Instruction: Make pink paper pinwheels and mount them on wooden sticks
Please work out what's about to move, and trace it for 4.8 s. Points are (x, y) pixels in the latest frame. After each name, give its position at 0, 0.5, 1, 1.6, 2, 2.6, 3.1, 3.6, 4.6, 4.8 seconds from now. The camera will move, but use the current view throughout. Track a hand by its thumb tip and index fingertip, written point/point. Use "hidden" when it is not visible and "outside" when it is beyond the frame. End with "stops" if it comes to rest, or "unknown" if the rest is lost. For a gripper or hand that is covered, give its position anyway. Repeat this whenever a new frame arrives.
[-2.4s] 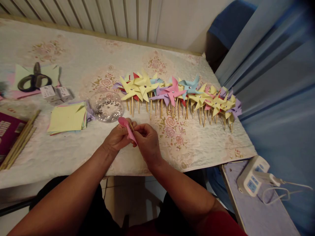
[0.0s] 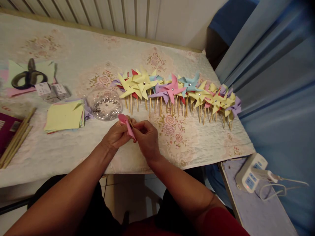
pink paper pinwheel on a wooden stick: (129, 128) (129, 127) (126, 130) (131, 121) (131, 120) (133, 117) (132, 117) (129, 117) (129, 114) (134, 112)
left hand: (133, 125)/(127, 126) (134, 125)/(125, 127) (134, 124)/(125, 127) (133, 122)/(130, 125) (128, 117)/(128, 122) (133, 122)/(133, 121) (134, 124)/(134, 123) (132, 126)/(131, 126) (131, 122)/(130, 124) (131, 123)/(126, 123)
right hand: (130, 127)/(134, 128) (130, 128)/(133, 129) (130, 129)/(132, 130) (134, 129)/(136, 129) (135, 130)/(136, 129) (136, 128)/(138, 128) (135, 128)/(138, 128) (133, 129)/(136, 127) (136, 129)/(138, 128) (139, 126)/(142, 126)

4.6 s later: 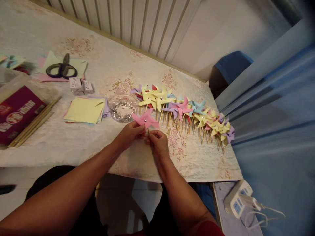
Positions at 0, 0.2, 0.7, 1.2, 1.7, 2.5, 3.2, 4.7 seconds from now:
left hand: (147, 128)/(145, 129) (147, 129)/(142, 128) (140, 127)/(137, 117) (141, 126)/(141, 122) (143, 126)/(140, 126) (142, 126)/(141, 126) (141, 122)/(135, 119) (142, 125)/(141, 128)
right hand: (148, 135)/(150, 135) (152, 133)/(153, 133) (152, 133)/(154, 133) (151, 134)/(153, 134) (151, 135)/(152, 135) (151, 135)/(151, 135) (154, 132)/(155, 131) (152, 132)/(155, 130)

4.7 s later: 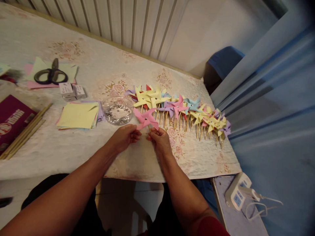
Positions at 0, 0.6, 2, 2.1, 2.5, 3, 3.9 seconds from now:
left hand: (138, 127)/(137, 130) (136, 125)/(137, 129) (138, 127)/(133, 126) (136, 126)/(130, 122) (133, 125)/(130, 116) (137, 129)/(134, 125) (138, 127)/(135, 131)

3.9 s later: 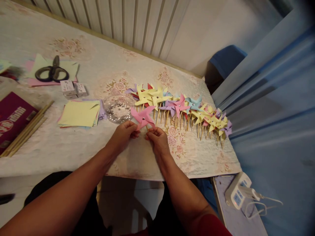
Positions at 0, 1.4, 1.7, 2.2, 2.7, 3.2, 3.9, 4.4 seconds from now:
pink paper pinwheel on a wooden stick: (143, 119) (135, 120) (128, 115) (131, 114) (140, 111) (142, 111) (140, 113) (140, 113)
left hand: (140, 126)/(136, 129) (144, 130)/(139, 135) (138, 124)/(136, 128) (139, 125)/(136, 129) (139, 125)/(137, 121) (136, 123)/(128, 115) (131, 121)/(128, 117) (131, 120)/(129, 120)
right hand: (147, 133)/(150, 131) (142, 135)/(144, 133) (141, 137)/(142, 134) (139, 139)/(139, 137) (143, 137)/(142, 136) stops

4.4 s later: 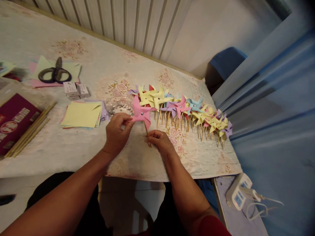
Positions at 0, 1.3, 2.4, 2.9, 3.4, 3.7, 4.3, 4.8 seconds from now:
pink paper pinwheel on a wooden stick: (142, 114) (142, 114) (138, 116) (144, 114) (154, 121) (153, 122) (148, 121) (148, 122)
left hand: (134, 121)/(132, 121) (137, 123)/(135, 127) (146, 127)/(142, 134) (141, 127)/(134, 126) (141, 131)/(134, 123) (141, 131)/(136, 117) (139, 129)/(140, 125) (141, 128)/(141, 128)
right hand: (147, 139)/(147, 137) (146, 139)/(147, 136) (145, 140)/(145, 139) (147, 139)/(148, 137) (153, 147)/(154, 145) stops

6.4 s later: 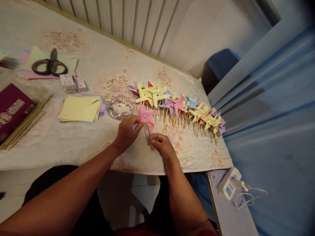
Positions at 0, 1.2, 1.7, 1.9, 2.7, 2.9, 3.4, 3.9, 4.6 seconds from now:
left hand: (143, 122)/(139, 125) (143, 124)/(139, 125) (138, 124)/(136, 122) (137, 123)/(136, 123) (142, 127)/(140, 128) (141, 126)/(139, 125) (141, 122)/(137, 127) (144, 126)/(140, 130) (147, 130)/(143, 135)

